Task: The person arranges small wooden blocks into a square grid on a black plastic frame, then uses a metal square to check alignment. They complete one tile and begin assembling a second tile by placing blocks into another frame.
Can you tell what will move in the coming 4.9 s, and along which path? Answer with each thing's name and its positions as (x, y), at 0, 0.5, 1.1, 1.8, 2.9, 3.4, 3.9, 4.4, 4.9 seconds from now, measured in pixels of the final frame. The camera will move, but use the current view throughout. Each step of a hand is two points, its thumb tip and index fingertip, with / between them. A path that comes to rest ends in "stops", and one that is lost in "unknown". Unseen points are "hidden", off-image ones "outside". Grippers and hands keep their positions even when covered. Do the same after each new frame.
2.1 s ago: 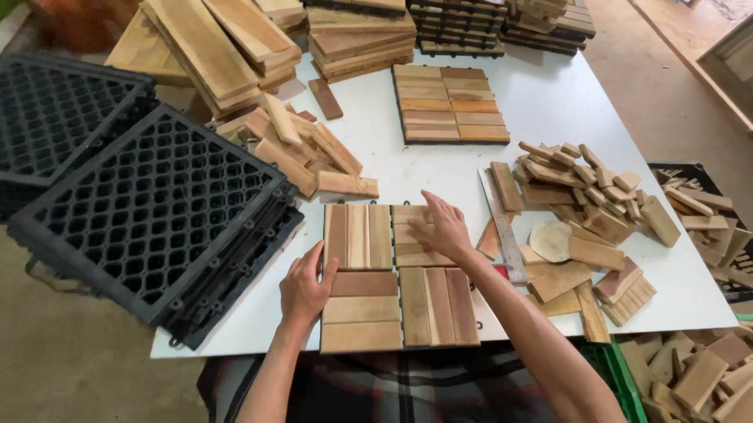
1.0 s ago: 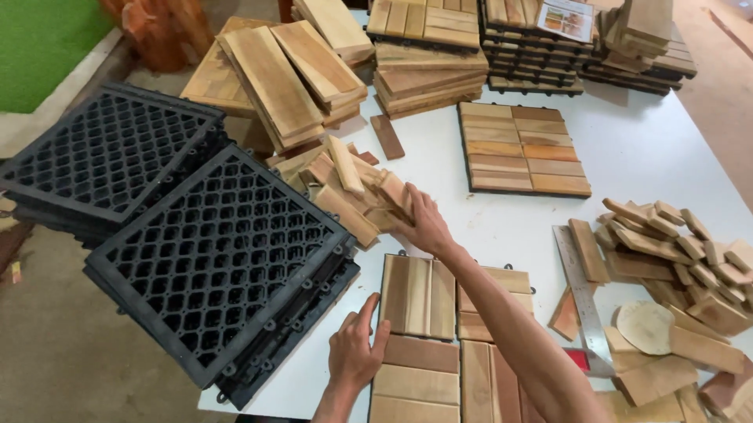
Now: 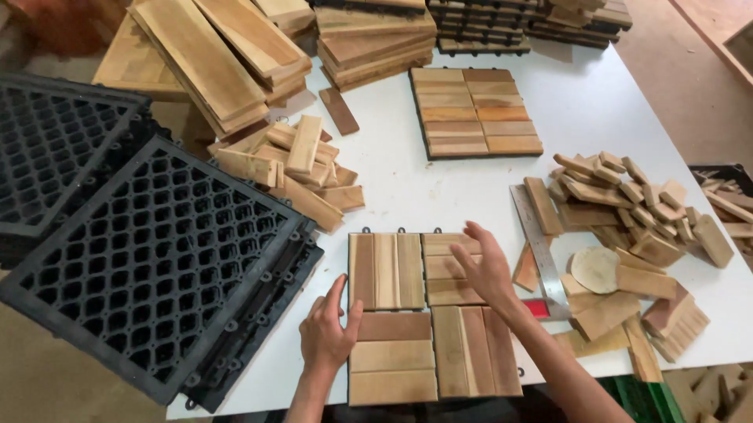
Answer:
basket-weave wooden deck tile with brown slats: (429, 311) (429, 311) (418, 294) (415, 288) (437, 256) (429, 226) stops
metal try square with red handle: (541, 261) (541, 261) (541, 261) (567, 272) (583, 286) stops
left hand: (358, 303)/(344, 276) (358, 338)/(338, 307) (376, 404)/(343, 328) (356, 375)/(324, 342) (394, 333)/(359, 298) (391, 304)/(359, 276) (395, 304)/(356, 270) stops
right hand: (454, 247)/(468, 223) (485, 397)/(523, 355) (480, 382)/(505, 335) (537, 295)/(532, 287) (493, 339)/(517, 306) (490, 293)/(512, 251) (518, 177)/(506, 182) (497, 150)/(508, 159) (498, 139)/(503, 151)

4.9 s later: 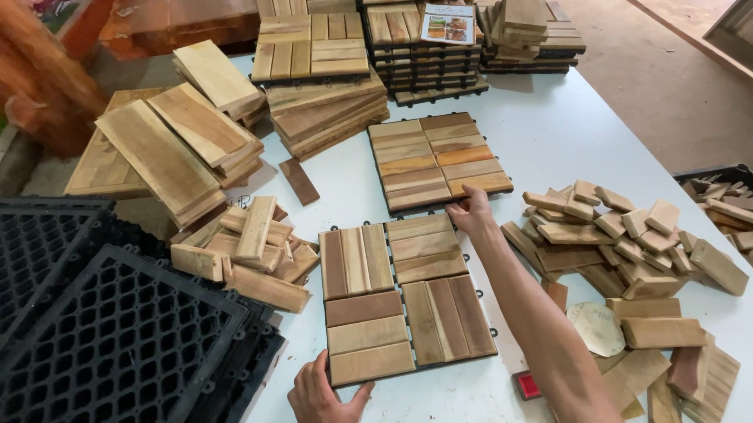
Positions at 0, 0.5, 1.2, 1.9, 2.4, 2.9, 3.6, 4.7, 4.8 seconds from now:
basket-weave wooden deck tile with brown slats: (399, 291) (399, 291) (403, 308) (407, 271) (421, 255) stops
wooden deck tile with orange slats on black frame: (438, 161) (441, 169) (443, 226) (448, 320) (453, 411) outside (398, 411) (403, 400) (403, 400)
orange wooden slat: (464, 155) (468, 163) (473, 213) (491, 309) (509, 409) outside (445, 420) (434, 407) (434, 407)
beige wooden slat: (471, 169) (475, 176) (484, 229) (507, 333) outside outside outside (434, 422) (434, 422)
golden yellow wooden slat: (479, 184) (484, 190) (498, 249) (529, 364) outside outside outside outside outside
pale grained wooden slat: hidden (407, 170) (396, 220) (398, 324) (399, 422) outside (351, 395) (358, 379) (358, 379)
tan striped wooden slat: hidden (404, 159) (391, 206) (387, 299) (384, 384) (366, 391) (350, 359) (356, 343) (356, 343)
cream wooden slat: hidden (398, 141) (385, 193) (377, 278) (370, 354) (360, 362) (349, 332) (354, 317) (354, 317)
left hand: (371, 384)/(322, 351) (371, 383)/(322, 351) (372, 383)/(324, 347) (373, 349)/(336, 321) (357, 380)/(332, 345) outside outside (356, 420)/(323, 384) (343, 418)/(319, 383)
right hand: (463, 186)/(470, 198) (469, 183)/(465, 197) (462, 248)/(461, 242) unknown

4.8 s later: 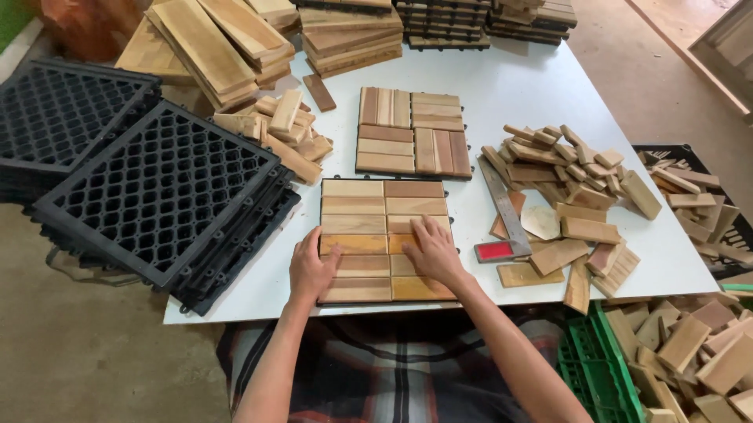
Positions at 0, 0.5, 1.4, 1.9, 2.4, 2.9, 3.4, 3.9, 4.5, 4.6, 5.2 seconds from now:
orange wooden slat: (406, 243) (406, 243) (450, 245) (464, 267) (435, 262) (437, 268) (425, 274) (421, 273) stops
beige wooden slat: (406, 264) (406, 264) (430, 266) (422, 244) (412, 264) (400, 259) (398, 269) stops
golden yellow wooden slat: (420, 288) (420, 288) (420, 288) (420, 288) (420, 288) (420, 288) (457, 295) (443, 270) stops
left hand: (340, 246)/(322, 229) (330, 245)/(322, 232) (423, 274)/(423, 252) (422, 258)/(416, 248) (411, 266)/(395, 242) (392, 258)/(382, 246) (390, 265)/(380, 253) (397, 274)/(389, 252) (411, 281)/(393, 259) (419, 288)/(404, 263) (426, 319)/(413, 261)
right hand: (400, 246)/(413, 219) (413, 259)/(428, 234) (457, 242)/(464, 243) (474, 267)/(474, 260) (424, 289)/(449, 252) (438, 312)/(446, 252) (482, 310)/(478, 278) (441, 296)/(451, 275) (427, 307)/(450, 275) (425, 309)/(448, 275) (441, 303)/(445, 288)

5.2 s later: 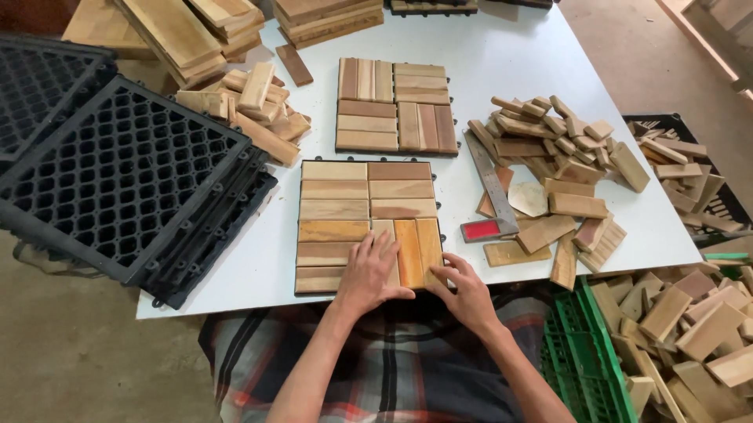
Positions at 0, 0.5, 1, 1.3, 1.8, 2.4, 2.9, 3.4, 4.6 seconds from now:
pale grained wooden slat: (334, 210) (334, 210) (334, 210) (334, 210) (331, 205) (327, 192) (317, 197) (319, 197) (313, 197)
left hand: (412, 300)/(398, 241) (389, 269)/(362, 233) (340, 239)/(302, 217) (337, 232)/(301, 213) (306, 214)/(301, 205) (309, 217)/(296, 194) (312, 215)/(308, 218) (321, 212)/(315, 218) (310, 209)/(311, 220)
right hand: (427, 283)/(432, 267) (419, 291)/(423, 271) (376, 302)/(379, 261) (376, 272)/(383, 237) (358, 217)/(360, 189) (342, 206)/(343, 185) (337, 201)/(329, 194) (346, 200)/(339, 187) (347, 175)/(341, 163)

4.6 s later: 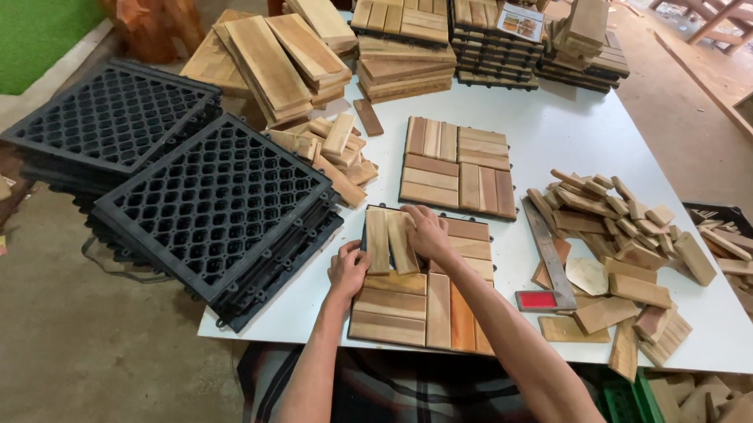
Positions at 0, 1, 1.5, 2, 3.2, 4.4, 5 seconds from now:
pale grained wooden slat: (376, 241) (378, 239) (377, 238) (366, 244) (361, 230) (361, 230) (376, 229)
tan striped wooden slat: (401, 242) (401, 241) (399, 231) (398, 240) (386, 226) (398, 227) (396, 235)
cream wooden slat: (404, 216) (417, 223) (421, 226) (418, 229) (414, 234) (420, 228) (419, 235)
left hand: (371, 252)/(369, 262) (372, 249)/(369, 259) (370, 249)/(371, 252) (376, 243)/(356, 243) (409, 248)/(413, 233) (397, 248)/(397, 232) (390, 249)/(377, 228)
right hand: (410, 225)/(405, 213) (412, 244)/(429, 234) (376, 268)/(390, 244) (403, 253)/(424, 236) (415, 265)/(418, 249) (403, 266)/(404, 242) (392, 262)/(403, 241)

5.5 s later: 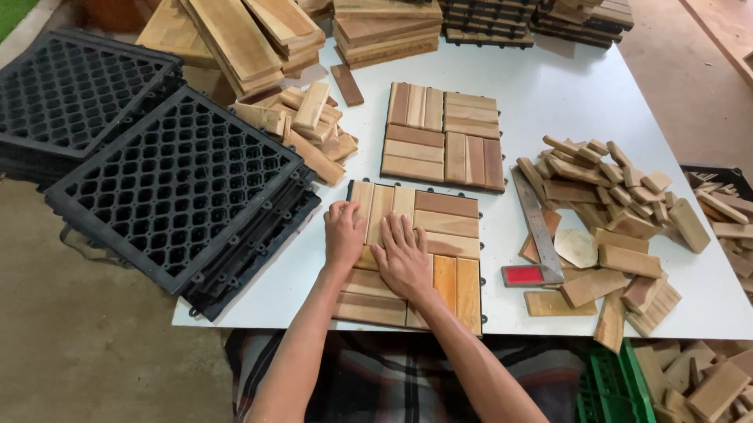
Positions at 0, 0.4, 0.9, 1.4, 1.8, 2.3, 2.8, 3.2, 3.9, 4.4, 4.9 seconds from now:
metal try square with red handle: (539, 230) (539, 230) (539, 230) (539, 230) (539, 230) (539, 230) (540, 233) (556, 267) (424, 318) (427, 318) (437, 318)
left hand: (362, 224)/(358, 212) (363, 237)/(346, 216) (361, 254)/(345, 228) (367, 280)/(350, 248) (366, 283)/(350, 249) (370, 288)/(356, 254) (377, 291)/(358, 253) (385, 292)/(363, 256) (358, 288)/(362, 298) (331, 301)/(343, 309) (321, 299)/(354, 313)
right hand: (370, 251)/(381, 226) (380, 243)/(392, 222) (378, 255)/(389, 228) (431, 309)/(441, 275) (419, 296)/(432, 263) (416, 287)/(426, 264) (507, 292)/(523, 261) (552, 270)/(555, 261) (481, 319)/(480, 308) (511, 301)/(505, 299) (525, 304)/(516, 300)

